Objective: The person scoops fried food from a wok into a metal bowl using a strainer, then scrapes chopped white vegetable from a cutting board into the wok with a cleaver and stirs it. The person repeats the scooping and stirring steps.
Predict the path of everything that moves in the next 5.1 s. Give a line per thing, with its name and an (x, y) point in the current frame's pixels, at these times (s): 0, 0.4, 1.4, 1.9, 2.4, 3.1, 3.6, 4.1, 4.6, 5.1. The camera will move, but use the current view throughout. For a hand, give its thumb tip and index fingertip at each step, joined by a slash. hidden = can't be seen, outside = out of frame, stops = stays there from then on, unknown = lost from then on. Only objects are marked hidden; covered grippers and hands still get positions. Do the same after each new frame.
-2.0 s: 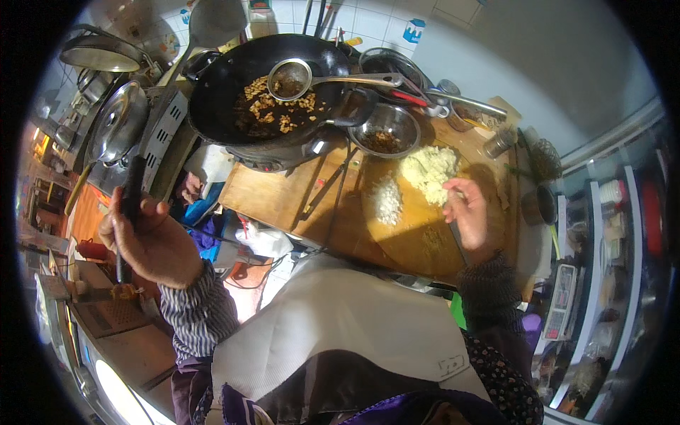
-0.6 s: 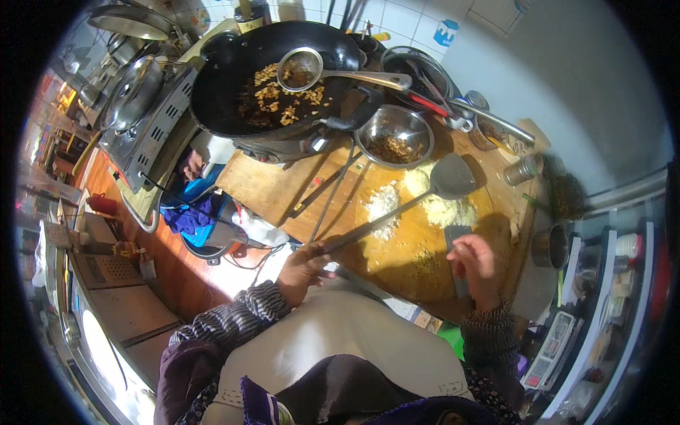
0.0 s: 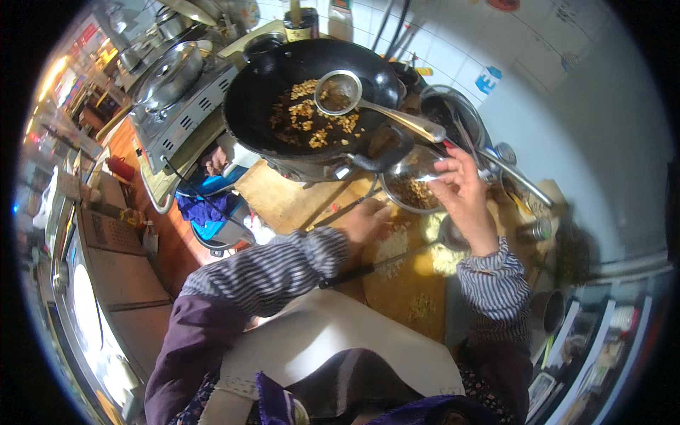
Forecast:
long-handled mesh strainer: (367, 104) (361, 100) (319, 97) (326, 124) (351, 94) (317, 125) (344, 20) (286, 64) (369, 62) (306, 111)
steel bowl of fried food: (414, 181) (418, 183) (296, 240) (187, 220) (171, 190) (150, 130) (205, 70) (240, 62) (222, 58) (218, 53)
left hand: (390, 210)/(387, 212) (404, 193)/(399, 187) (279, 258)/(287, 238) (184, 241)/(188, 226) (165, 216)/(173, 199) (133, 155)/(132, 159) (183, 84)/(185, 87) (220, 80)/(223, 81) (199, 74)/(200, 79) (197, 65)/(199, 68)
right hand: (431, 182)/(448, 152) (425, 110)/(414, 106) (376, 86)/(367, 88) (422, 113)/(410, 114) (407, 105)/(400, 105) (411, 112)/(397, 113) (470, 28)/(451, 25) (367, 155)/(347, 138) (424, 77)/(412, 75) (384, 92)/(372, 95)

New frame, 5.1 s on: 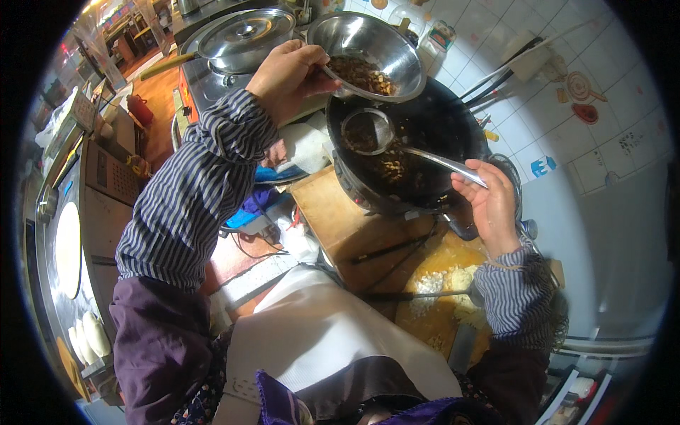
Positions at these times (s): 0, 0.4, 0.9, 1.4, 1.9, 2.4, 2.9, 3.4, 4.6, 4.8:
long-handled mesh strainer: (404, 149) (462, 131) (413, 159) (436, 156) (481, 102) (453, 115) (482, 137) (402, 151) (404, 164) (423, 164)
steel bowl of fried food: (364, 57) (355, 56) (351, 59) (347, 57) (368, 68) (396, 78) (371, 65) (361, 65) stops
left hand: (325, 52)/(323, 56) (313, 51)/(311, 57) (309, 53)/(305, 60) (308, 51)/(307, 58) (337, 61)/(335, 62) (355, 69)/(349, 70) (331, 59)/(327, 61) (321, 59)/(320, 63) stops
right hand: (485, 167)/(471, 163) (521, 168)/(511, 162) (493, 181)/(479, 177) (518, 187)/(505, 179) (564, 192)/(551, 176) (469, 217)/(474, 205) (523, 177)/(515, 168) (482, 176)/(468, 173) (494, 184)/(481, 179) (514, 194)/(499, 188)

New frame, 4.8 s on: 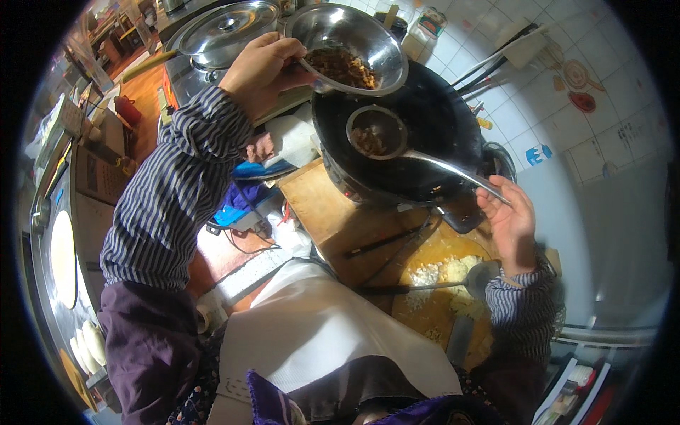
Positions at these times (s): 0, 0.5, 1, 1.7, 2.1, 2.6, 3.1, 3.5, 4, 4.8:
long-handled mesh strainer: (414, 154) (491, 102) (435, 111) (465, 156) (413, 166) (456, 138) (409, 150) (456, 123) (392, 145) (420, 155)
steel bowl of fried food: (345, 50) (361, 63) (380, 67) (366, 59) (366, 59) (363, 56) (350, 53) (356, 50) (350, 50) (355, 54)
left hand: (302, 43)/(303, 50) (323, 56)/(325, 59) (341, 60)/(337, 63) (336, 58)/(331, 58) (337, 57)/(331, 55) (330, 54)/(324, 52) (305, 49)/(302, 53) stops
right hand: (511, 185)/(495, 178) (568, 190)/(555, 174) (469, 218)/(467, 206) (512, 181)/(502, 177) (505, 179)/(494, 175) (495, 166)/(489, 163) (503, 177)/(492, 172) (495, 156)/(485, 153) (484, 164)/(472, 161) (499, 183)/(485, 182)

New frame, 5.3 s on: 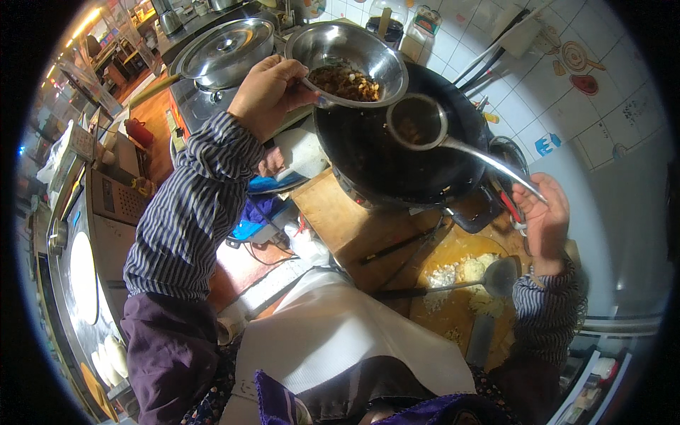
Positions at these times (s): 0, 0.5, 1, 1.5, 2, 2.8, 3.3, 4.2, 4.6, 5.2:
long-handled mesh strainer: (455, 143) (434, 115) (480, 80) (458, 121) (402, 151) (427, 175) (473, 125) (460, 119) (418, 123) (475, 145)
steel bowl of fried food: (346, 65) (377, 76) (378, 74) (362, 57) (355, 58) (358, 62) (355, 65) (355, 63) (356, 63) (351, 69)
left hand: (304, 64)/(303, 70) (334, 71)/(334, 76) (332, 70)/(331, 75) (308, 55)/(310, 63) (303, 55)/(303, 61) (302, 58)/(304, 67) (298, 61)/(299, 67) (299, 58)/(301, 68) (300, 58)/(304, 66) (292, 63)/(296, 73)
right hand: (547, 180)/(535, 174) (479, 205)/(476, 188) (529, 207)/(522, 186) (502, 155)/(492, 148) (497, 166)/(482, 162) (520, 186)/(503, 184) (531, 156)/(520, 152) (528, 147)/(517, 143) (487, 141)/(475, 137) (539, 171)/(526, 171)

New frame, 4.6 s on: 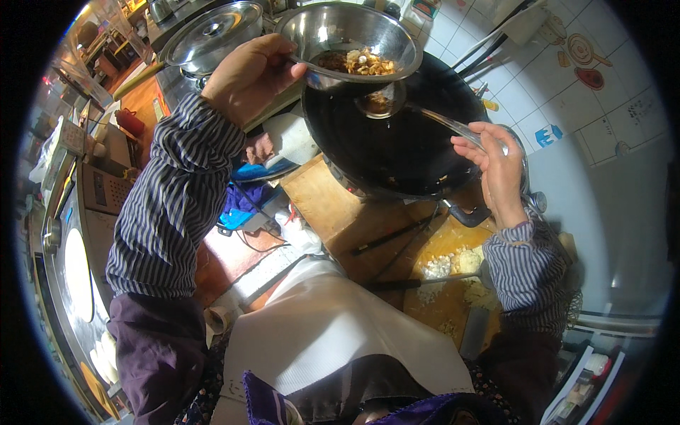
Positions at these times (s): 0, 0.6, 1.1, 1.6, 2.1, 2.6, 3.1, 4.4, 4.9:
long-handled mesh strainer: (414, 108) (475, 133) (425, 175) (500, 109) (457, 104) (443, 93) (455, 113) (544, 144) (441, 114)
steel bowl of fried food: (348, 44) (342, 50) (343, 53) (346, 57) (385, 71) (383, 68) (381, 70) (341, 50) (341, 55)
left hand: (287, 39)/(291, 47) (279, 45)/(282, 55) (281, 49)/(282, 59) (295, 57)/(295, 61) (336, 71)/(334, 73) (332, 72)/(334, 73) (327, 73)/(326, 79) (288, 69)/(285, 72) (287, 73)/(286, 76)
right hand: (488, 130)/(475, 126) (542, 165)/(528, 163) (531, 195)/(515, 190) (595, 188)/(583, 172) (488, 223)/(491, 209) (481, 219)/(483, 207) (485, 228)/(486, 212) (563, 230)/(560, 217) (502, 154)/(489, 149)

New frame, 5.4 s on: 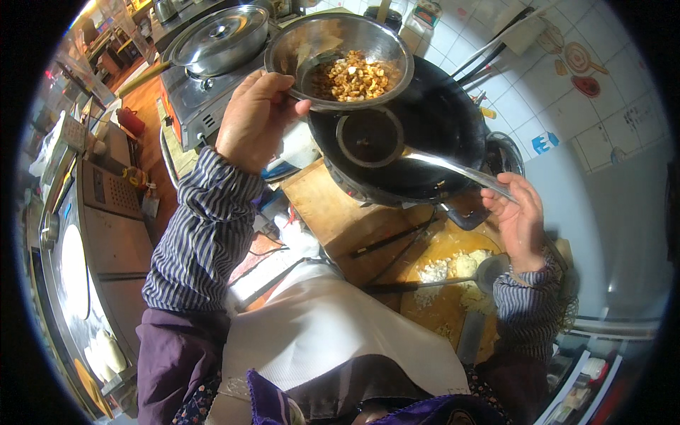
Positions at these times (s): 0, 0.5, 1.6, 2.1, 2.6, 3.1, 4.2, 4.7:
long-handled mesh strainer: (414, 154) (501, 74) (461, 144) (474, 161) (483, 99) (469, 128) (458, 119) (425, 141)
steel bowl of fried food: (339, 62) (356, 71) (345, 62) (344, 65) (339, 60) (337, 63) (343, 49) (340, 49)
left hand: (287, 75)/(285, 80) (308, 76)/(307, 81) (289, 60)/(291, 67) (290, 64)/(290, 71) (285, 62)/(285, 68) (284, 69)/(284, 75) (288, 55)/(288, 60) (286, 55)/(287, 60)
right hand: (518, 180)/(502, 176) (579, 196)/(567, 174) (562, 181)/(552, 184) (580, 192)/(570, 200) (549, 146)/(538, 138) (533, 163)/(523, 156) (512, 157)/(502, 151) (518, 170)/(505, 166)

